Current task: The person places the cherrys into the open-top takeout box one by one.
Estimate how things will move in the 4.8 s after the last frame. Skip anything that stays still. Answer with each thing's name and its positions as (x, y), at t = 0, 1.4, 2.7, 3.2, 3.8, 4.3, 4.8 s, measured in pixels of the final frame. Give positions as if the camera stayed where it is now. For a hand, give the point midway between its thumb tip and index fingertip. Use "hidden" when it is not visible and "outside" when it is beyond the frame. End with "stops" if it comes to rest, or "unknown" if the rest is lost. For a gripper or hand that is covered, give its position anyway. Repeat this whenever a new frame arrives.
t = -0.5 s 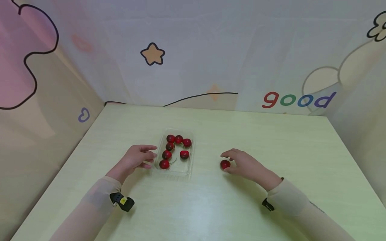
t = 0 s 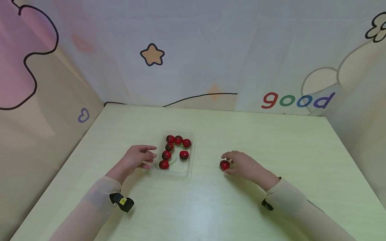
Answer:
dark red cherry: (224, 165) (224, 164) (204, 154) (192, 153) (181, 155) (177, 163) (178, 166)
right hand: (223, 163) (224, 163) (206, 154) (193, 154) (183, 156) (179, 162) (181, 165)

